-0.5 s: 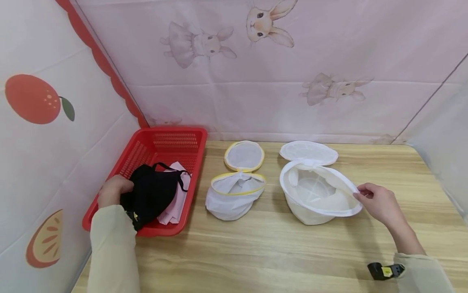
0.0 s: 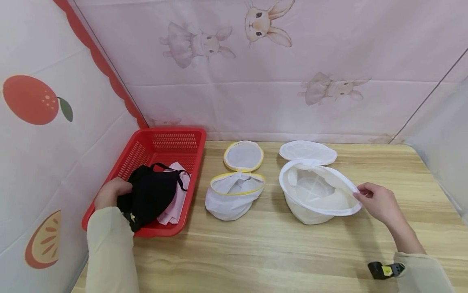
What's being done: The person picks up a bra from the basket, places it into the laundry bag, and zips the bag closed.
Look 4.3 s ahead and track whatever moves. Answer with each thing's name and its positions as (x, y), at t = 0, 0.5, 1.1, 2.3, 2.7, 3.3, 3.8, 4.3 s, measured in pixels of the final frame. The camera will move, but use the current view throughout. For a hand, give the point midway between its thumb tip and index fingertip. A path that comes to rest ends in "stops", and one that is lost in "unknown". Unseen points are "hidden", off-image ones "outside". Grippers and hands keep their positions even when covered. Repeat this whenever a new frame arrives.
black bra: hidden (150, 194) (159, 188) (161, 178) (164, 167) (190, 146) (227, 151) hidden

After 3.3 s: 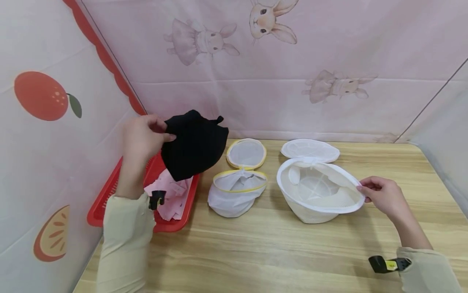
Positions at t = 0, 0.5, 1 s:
black bra: (193, 144) (230, 150) hidden
left hand: (168, 133) (205, 138) unknown

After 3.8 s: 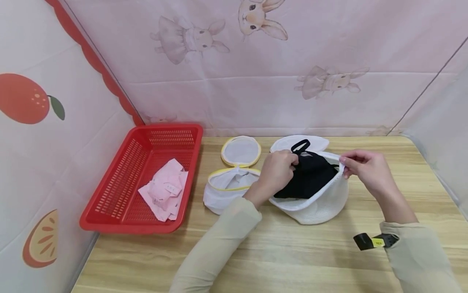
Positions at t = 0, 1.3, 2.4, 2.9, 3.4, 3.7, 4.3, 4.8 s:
black bra: (309, 175) (314, 175) (314, 175) (319, 182) (321, 188) stops
large white mesh laundry bag: (316, 203) (313, 205) (316, 209) (315, 214) (309, 216) stops
left hand: (291, 166) (268, 178) (279, 171) (280, 172) stops
right hand: (336, 160) (350, 170) (337, 147) (329, 164) (327, 174) (329, 175) (340, 161) (326, 155)

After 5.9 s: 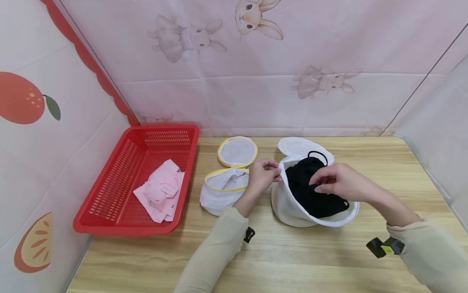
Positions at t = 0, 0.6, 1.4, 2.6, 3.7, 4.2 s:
black bra: (310, 189) (309, 177) (315, 186) (313, 185) (312, 181) (312, 181)
right hand: (309, 187) (306, 198) (326, 156) (315, 181) (336, 174) (343, 161)

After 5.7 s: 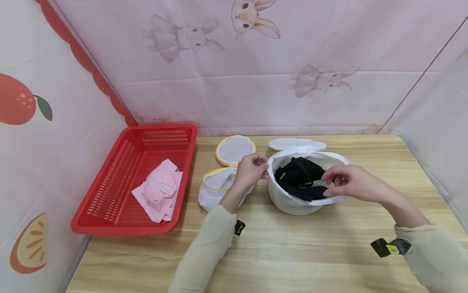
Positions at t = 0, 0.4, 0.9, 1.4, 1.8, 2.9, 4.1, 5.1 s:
right hand: (320, 186) (314, 177) (306, 178) (319, 173) (347, 159) (343, 178) (335, 156) (344, 145)

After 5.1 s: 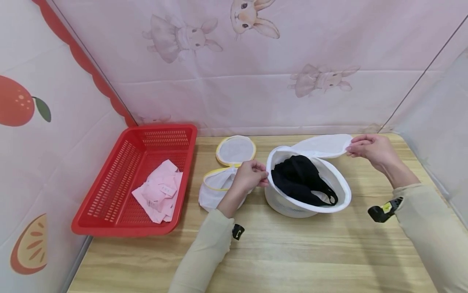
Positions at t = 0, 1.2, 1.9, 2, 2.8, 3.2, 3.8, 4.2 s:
large white mesh laundry bag: (303, 205) (304, 206) (304, 207) (304, 207) (308, 181) (307, 181) (307, 186) (306, 191)
right hand: (344, 145) (348, 134) (349, 147) (350, 150) (347, 178) (336, 169) (331, 174) (324, 162)

